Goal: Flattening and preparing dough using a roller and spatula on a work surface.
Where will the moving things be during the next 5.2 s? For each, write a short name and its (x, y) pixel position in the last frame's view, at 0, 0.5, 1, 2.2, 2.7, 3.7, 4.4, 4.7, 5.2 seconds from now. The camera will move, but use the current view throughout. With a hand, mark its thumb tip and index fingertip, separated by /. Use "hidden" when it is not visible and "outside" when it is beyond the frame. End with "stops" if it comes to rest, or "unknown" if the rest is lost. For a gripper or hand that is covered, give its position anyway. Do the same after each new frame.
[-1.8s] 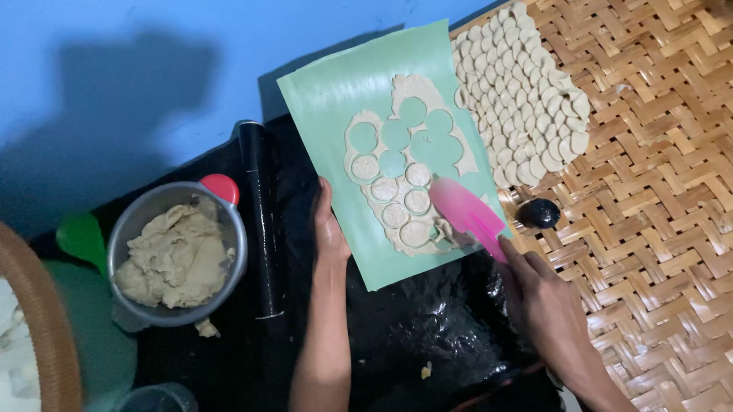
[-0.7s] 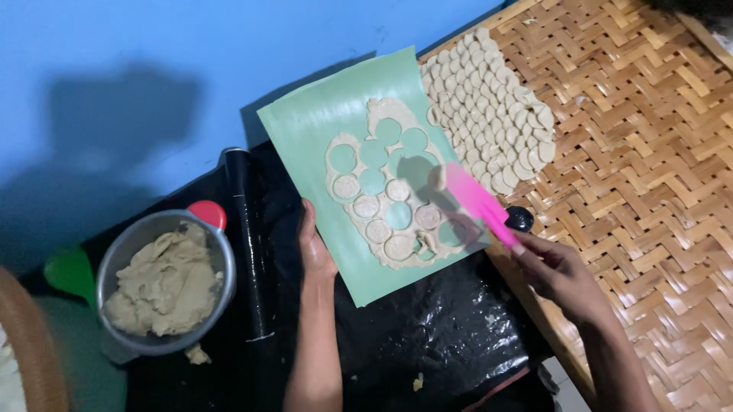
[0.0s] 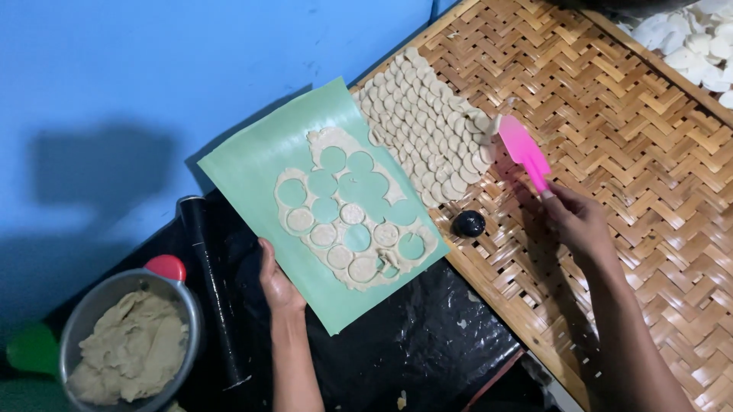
pink spatula: (525, 151) (520, 152) (531, 159) (403, 219) (399, 215) (489, 155) (463, 61) (451, 54) (457, 56)
round dough cutout: (353, 213) (353, 213) (353, 213) (353, 213) (353, 213) (460, 128) (435, 45) (421, 40) (415, 57)
right hand: (546, 197)/(543, 186) (545, 195)/(539, 186) (548, 201)/(555, 182) (440, 255)/(436, 229) (436, 249)/(431, 227) (517, 203)/(516, 190) (487, 90)/(490, 81) (475, 79)/(478, 71) (475, 85)/(475, 71)

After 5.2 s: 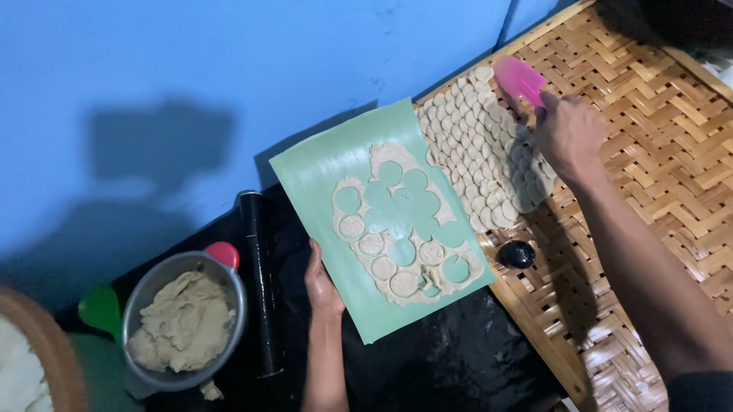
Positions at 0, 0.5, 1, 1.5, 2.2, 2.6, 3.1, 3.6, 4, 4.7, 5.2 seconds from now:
pink spatula: (522, 84) (427, 164) (375, 230) (374, 235) (378, 231) (474, 135) (507, 94) (508, 102) (481, 113) (399, 240) (402, 246)
green plastic sheet: (379, 219) (375, 219) (364, 232) (361, 230) (366, 231) (372, 230) (376, 231) (376, 230) (375, 225) (365, 221) (365, 222)
round dough cutout: (352, 227) (352, 227) (352, 227) (352, 227) (342, 226) (449, 113) (477, 79) (476, 90) hidden hidden hidden
left hand: (311, 242)/(334, 223) (305, 238)/(310, 225) (295, 237)/(304, 244) (291, 237)/(302, 240) (296, 236)/(305, 245) (300, 236)/(310, 245) (302, 235)/(311, 247) (303, 234)/(310, 250) (304, 236)/(311, 238) (298, 234)/(303, 229) (298, 234)/(301, 228)
right hand: (537, 113)/(539, 100) (462, 205)/(459, 182) (416, 262)/(408, 238) (419, 267)/(406, 240) (424, 258)/(416, 247) (501, 178)/(497, 167) (525, 126)/(531, 116) (525, 128)/(530, 116) (506, 152)/(510, 130) (440, 276)/(432, 252) (454, 266)/(430, 241)

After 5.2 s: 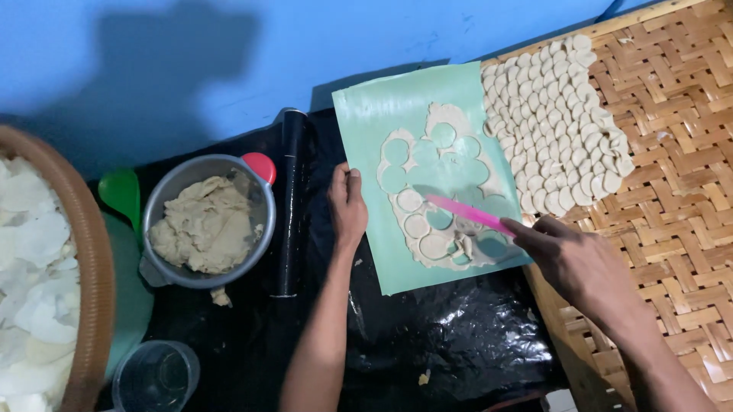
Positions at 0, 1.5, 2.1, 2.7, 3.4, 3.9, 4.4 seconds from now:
pink spatula: (467, 213) (467, 207) (446, 213) (629, 117) (638, 93) (617, 114) (470, 207)
round dough cutout: (410, 200) (410, 200) (402, 199) (593, 83) (601, 65) hidden hidden
left hand: (355, 171)/(359, 166) (355, 171)/(359, 166) (356, 172)/(361, 168) (357, 172)/(362, 167) (359, 174)/(365, 169) (369, 177)/(361, 157) (355, 170)/(359, 149)
right hand: (520, 248)/(500, 215) (505, 251)/(504, 225) (490, 253)/(485, 230) (633, 169)/(646, 154) (646, 130)/(656, 118) (629, 164)/(643, 147) (510, 246)/(508, 220)

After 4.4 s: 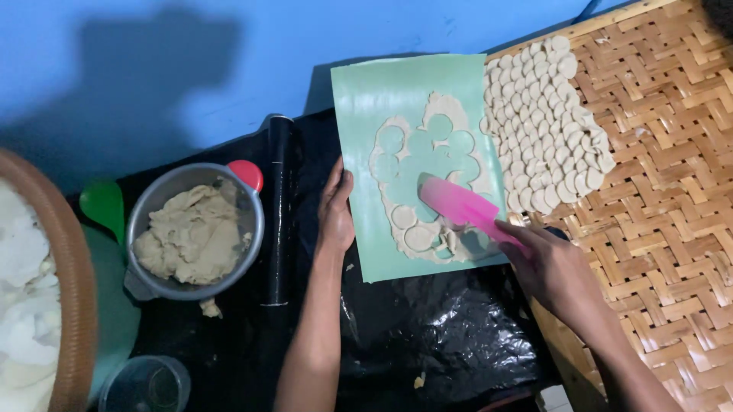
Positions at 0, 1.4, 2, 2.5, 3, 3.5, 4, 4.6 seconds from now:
pink spatula: (464, 208) (446, 218) (625, 110) (623, 98) (642, 92) (486, 185) (458, 225) (445, 207)
green plastic sheet: (419, 167) (422, 168) (423, 168) (427, 170) (429, 170) (412, 146) (407, 147) (406, 147)
round dough cutout: (403, 216) (402, 214) (591, 78) (595, 73) hidden hidden hidden hidden
left hand: (348, 173)/(352, 151) (350, 174)/(353, 153) (354, 171)/(358, 149) (359, 172)/(362, 151) (366, 183)/(366, 162) (346, 168)/(343, 143) stops
right hand: (504, 247)/(501, 221) (499, 250)/(489, 234) (632, 155)/(641, 142) (633, 140)/(641, 128) (646, 144)/(659, 123) (530, 235)/(529, 203) (509, 270)/(500, 239) (497, 257)/(478, 221)

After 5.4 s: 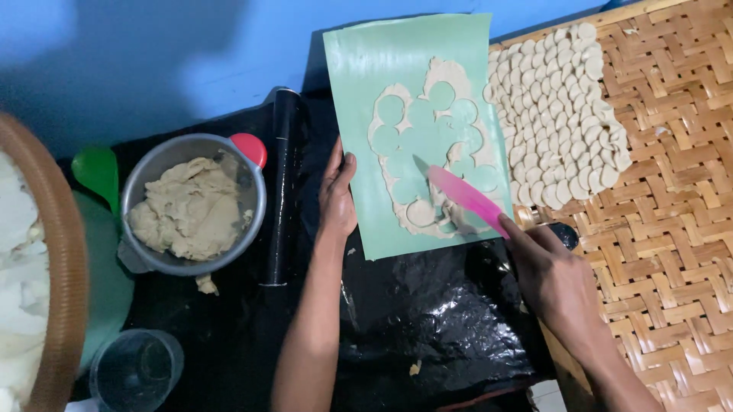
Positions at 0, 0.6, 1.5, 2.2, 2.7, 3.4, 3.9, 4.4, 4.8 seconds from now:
pink spatula: (467, 198) (475, 222) (472, 233) (467, 222) (471, 217) (463, 215) (458, 223) (630, 133) (640, 107)
round dough cutout: (420, 213) (420, 213) (420, 213) (420, 213) (420, 213) (420, 213) (413, 215) (599, 97) (608, 75)
right hand: (507, 249)/(499, 215) (517, 281)/(510, 243) (512, 288)/(505, 249) (508, 265)/(502, 239) (512, 261)/(506, 235) (508, 251)/(501, 224) (509, 261)/(501, 245) (636, 189)/(642, 177) (650, 151)/(659, 140)

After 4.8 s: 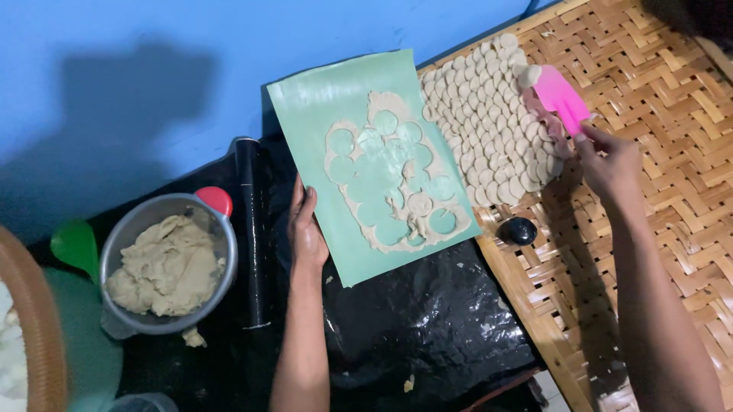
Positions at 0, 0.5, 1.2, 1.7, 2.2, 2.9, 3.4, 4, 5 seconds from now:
pink spatula: (562, 100) (566, 95) (487, 199) (481, 208) (448, 222) (443, 230) (436, 228) (401, 250) (409, 210)
right hand: (581, 137)/(587, 125) (583, 139)/(584, 120) (522, 235)/(521, 210) (526, 250)/(520, 222) (500, 262)/(489, 234) (503, 284)/(478, 250) (481, 276)/(467, 240) (480, 298)/(440, 263) (467, 235)/(454, 211)

